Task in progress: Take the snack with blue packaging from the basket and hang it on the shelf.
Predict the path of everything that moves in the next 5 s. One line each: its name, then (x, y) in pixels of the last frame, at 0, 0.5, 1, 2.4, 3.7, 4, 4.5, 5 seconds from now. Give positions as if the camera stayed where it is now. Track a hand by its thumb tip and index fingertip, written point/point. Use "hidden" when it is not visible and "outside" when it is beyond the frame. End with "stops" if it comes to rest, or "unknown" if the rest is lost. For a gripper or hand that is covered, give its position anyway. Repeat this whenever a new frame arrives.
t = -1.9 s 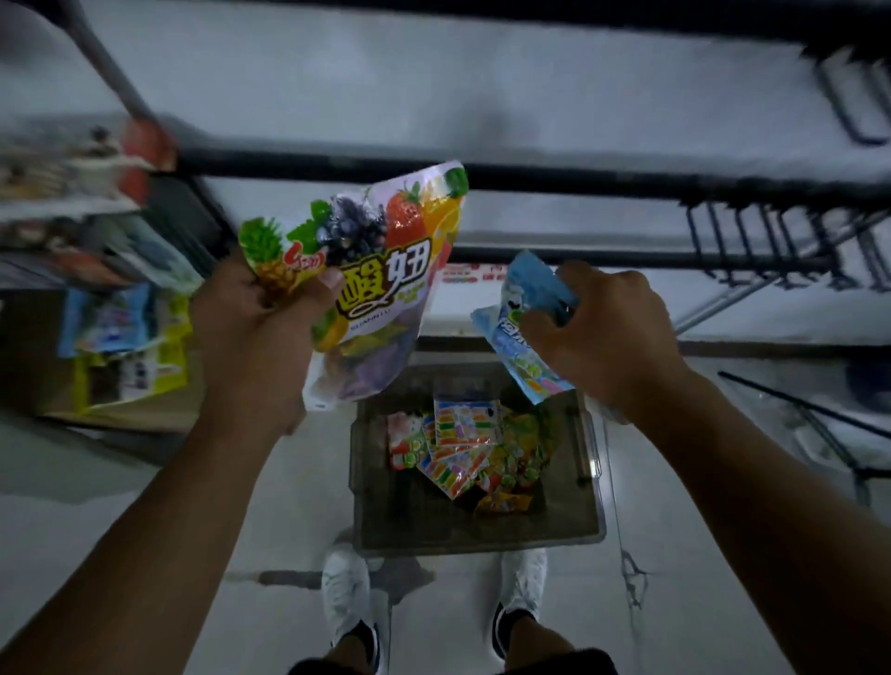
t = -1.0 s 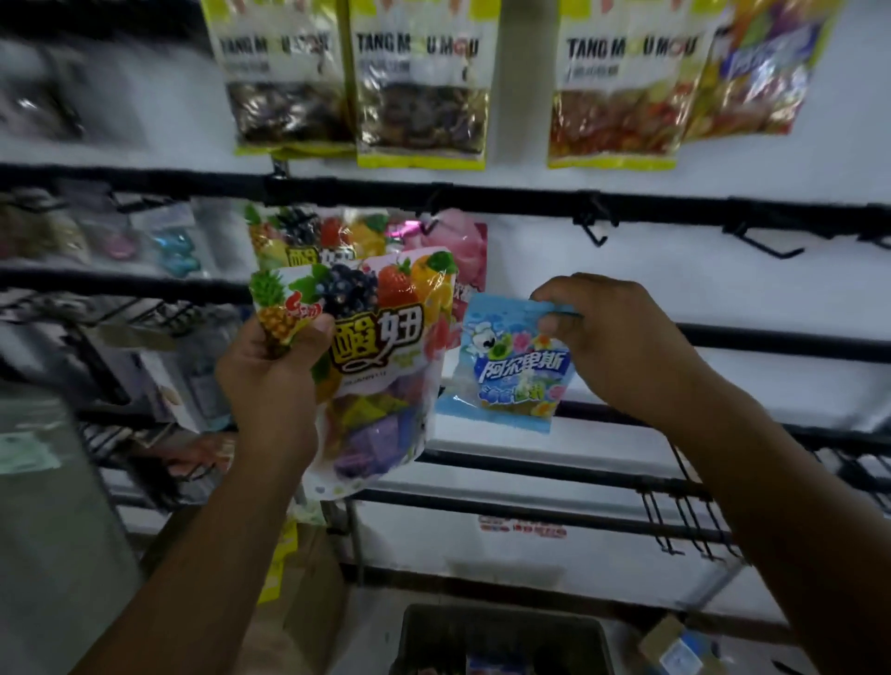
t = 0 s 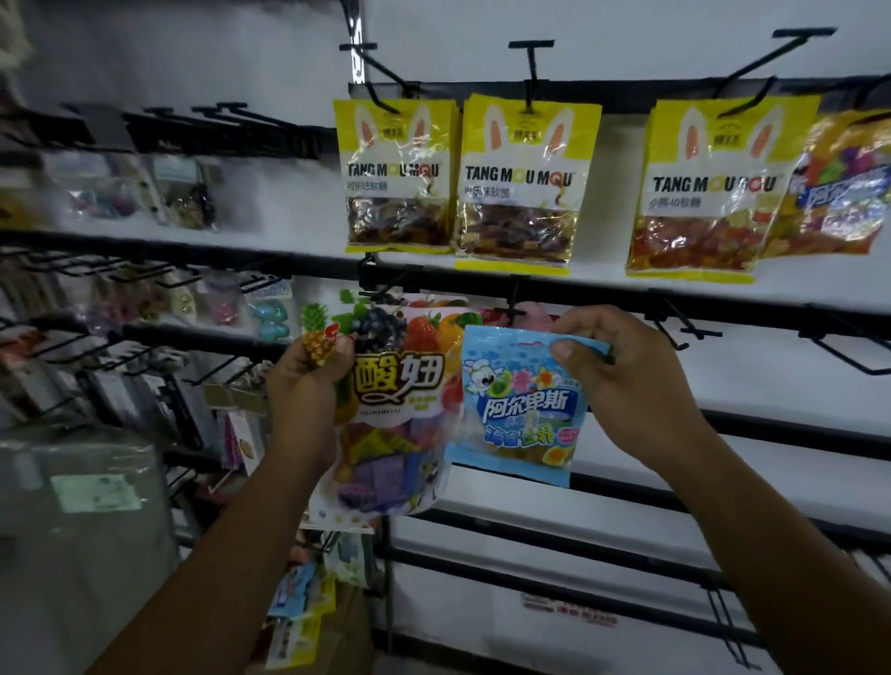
fruit-print candy pouch: (390, 411) (380, 410) (388, 392) (408, 379) (390, 375) stops
blue candy bag: (522, 404) (489, 412) (471, 407) (520, 342) outside outside outside outside
left hand: (347, 340)/(350, 338) (343, 345)/(345, 336) (344, 329)/(345, 325) (380, 322)/(372, 289) outside outside outside outside
right hand: (558, 334)/(556, 332) (507, 348)/(501, 352) (479, 344)/(472, 346) (546, 268)/(543, 264) outside outside outside outside

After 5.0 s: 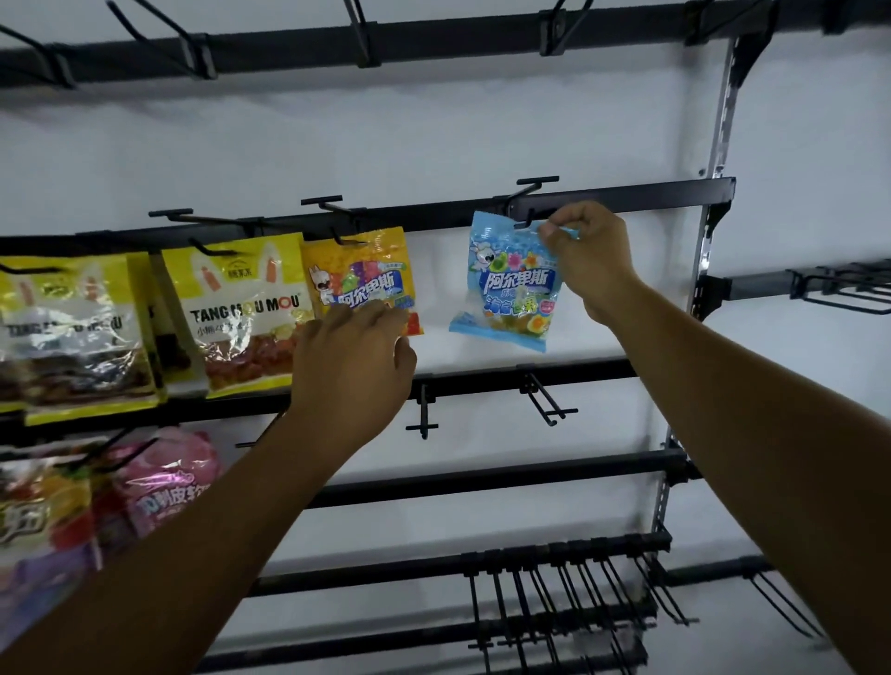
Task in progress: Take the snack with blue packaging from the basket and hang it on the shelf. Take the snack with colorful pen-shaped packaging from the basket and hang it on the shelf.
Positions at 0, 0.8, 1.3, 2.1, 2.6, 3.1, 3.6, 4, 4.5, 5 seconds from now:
blue candy bag: (512, 281) (494, 275) (501, 269) (501, 269) hidden hidden hidden hidden hidden hidden
left hand: (394, 343)/(393, 322) (390, 358)/(387, 343) (355, 387)/(353, 362) (232, 571)/(237, 536) outside outside outside outside outside outside
right hand: (543, 220)/(553, 220) (546, 237)/(542, 217) (438, 325)/(450, 291) (276, 557)/(302, 502) outside outside outside outside outside outside

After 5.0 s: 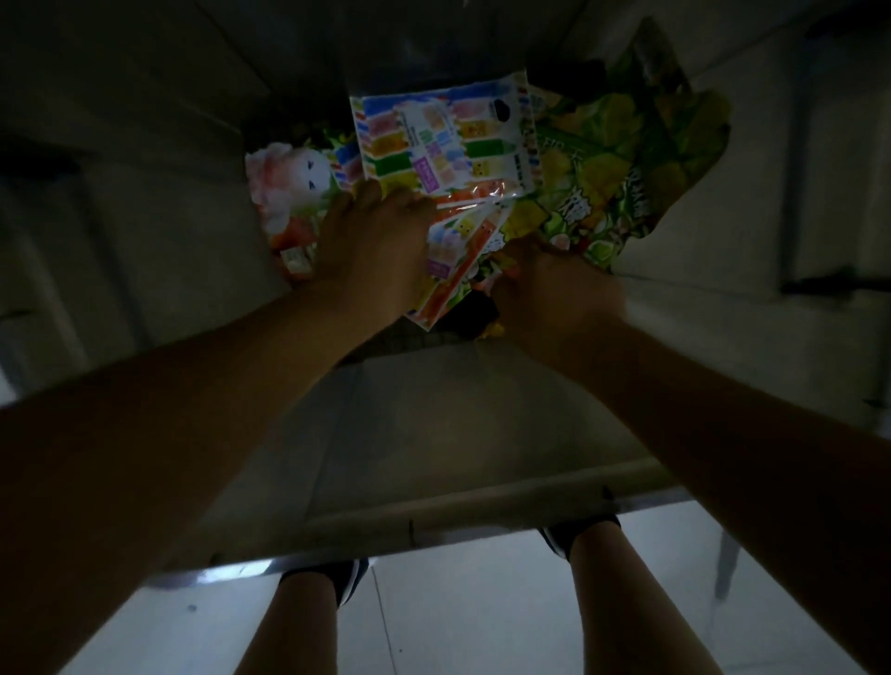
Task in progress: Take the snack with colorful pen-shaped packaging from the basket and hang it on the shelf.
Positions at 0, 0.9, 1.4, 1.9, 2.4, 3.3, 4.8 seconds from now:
colorful pencil-print candy pack: (445, 142) (473, 166) (444, 160) (455, 149) (464, 141) hidden hidden
colorful pencil-print candy pack: (452, 239) (431, 246) (351, 273) (334, 278) (315, 283) hidden hidden
left hand: (412, 251)/(421, 202) (435, 230)/(419, 150) (360, 281)/(353, 258) unknown
right hand: (498, 274)/(504, 263) (492, 274)/(495, 261) (478, 272)/(483, 268) unknown

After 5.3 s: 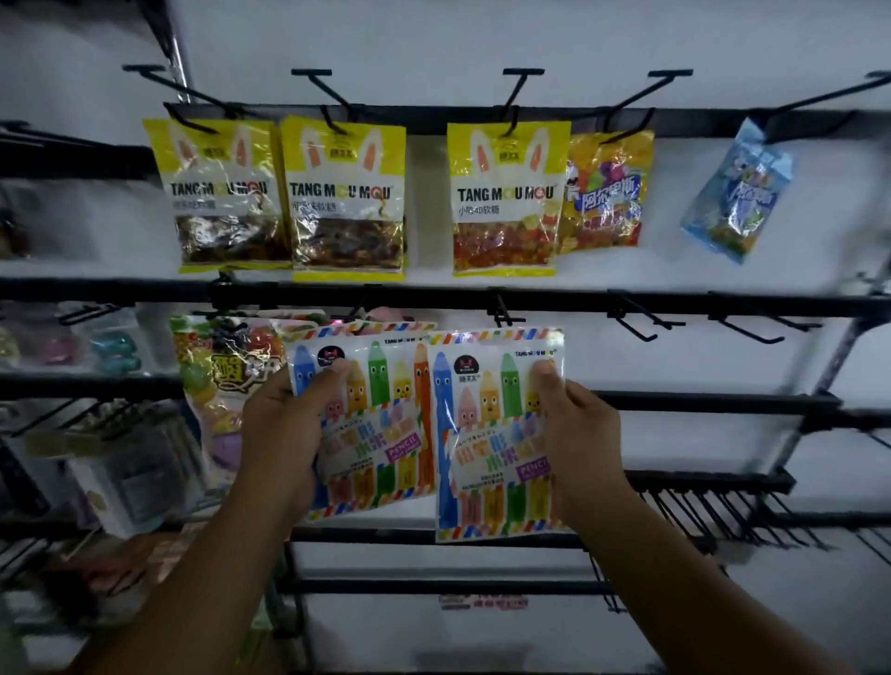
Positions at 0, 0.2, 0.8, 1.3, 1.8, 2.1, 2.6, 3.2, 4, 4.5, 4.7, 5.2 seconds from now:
colorful pencil-print candy pack: (498, 433) (516, 443) (501, 404) (503, 402) (505, 405) (500, 394) (497, 368) (496, 361) (511, 321) stops
colorful pencil-print candy pack: (362, 420) (366, 422) (363, 420) (369, 415) (384, 408) (395, 411) (400, 416) (418, 432) (493, 403) (498, 390) (505, 370) (496, 368)
left hand: (344, 362)/(349, 367) (351, 366)/(352, 366) (347, 366)/(347, 366) (353, 362)/(355, 360) (371, 358)/(370, 357) (383, 364)/(381, 361) (390, 366)/(389, 361) (400, 372)/(393, 365) (489, 335)/(486, 337) (486, 329)/(482, 337) (481, 323)/(475, 339) (452, 350)/(449, 358)
right hand: (537, 367)/(514, 402) (550, 372)/(530, 404) (536, 345)/(523, 380) (538, 339)/(529, 374) (539, 344)/(529, 376) (533, 339)/(524, 373) (531, 326)/(526, 364) (523, 337)/(547, 324) (510, 408)/(528, 383) (488, 421)/(504, 391) (483, 420)/(499, 391) (488, 447)/(500, 424)

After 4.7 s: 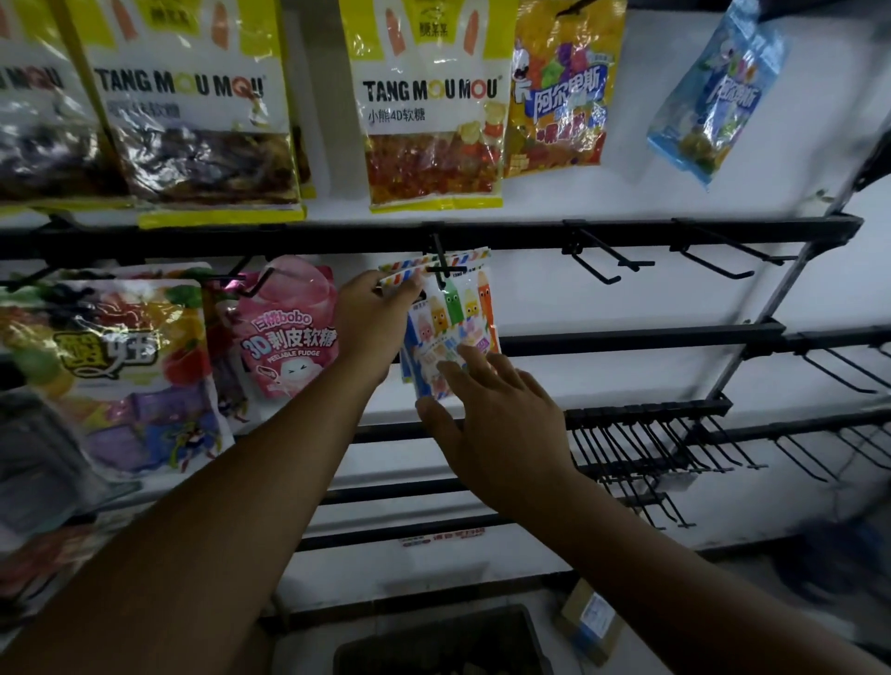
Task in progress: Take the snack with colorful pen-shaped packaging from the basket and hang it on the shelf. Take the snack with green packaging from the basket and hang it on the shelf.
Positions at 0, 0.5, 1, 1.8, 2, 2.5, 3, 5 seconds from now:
left hand: (415, 271)/(409, 290) (382, 306)/(379, 315) (379, 485)/(375, 458) (394, 668)/(387, 641) outside outside outside outside
right hand: (420, 399)/(439, 356) (430, 422)/(444, 389) (425, 495)/(437, 465) outside/(445, 669) outside outside outside outside

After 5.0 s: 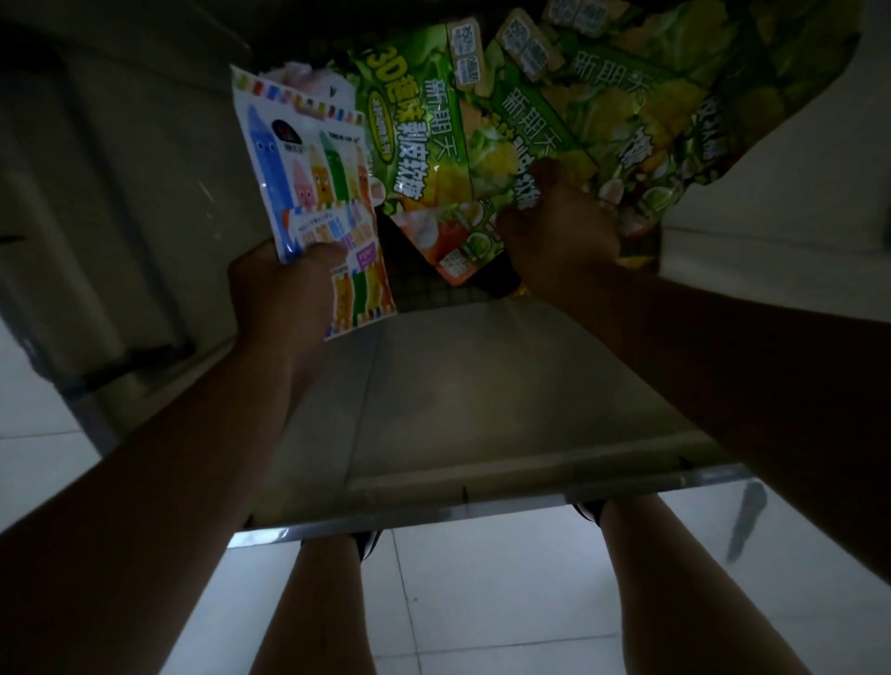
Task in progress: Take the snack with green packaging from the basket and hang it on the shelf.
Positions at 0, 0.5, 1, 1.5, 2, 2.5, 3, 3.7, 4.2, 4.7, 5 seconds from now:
colorful pencil-print candy pack: (317, 202) (291, 197) (278, 206) (53, 222) hidden hidden hidden hidden hidden hidden hidden
green gummy pouch: (397, 122) (396, 119) (396, 116) (473, 31) hidden hidden hidden hidden hidden hidden hidden
left hand: (343, 239)/(328, 219) (339, 235)/(320, 204) (340, 245)/(321, 213) (336, 273)/(316, 230) unknown

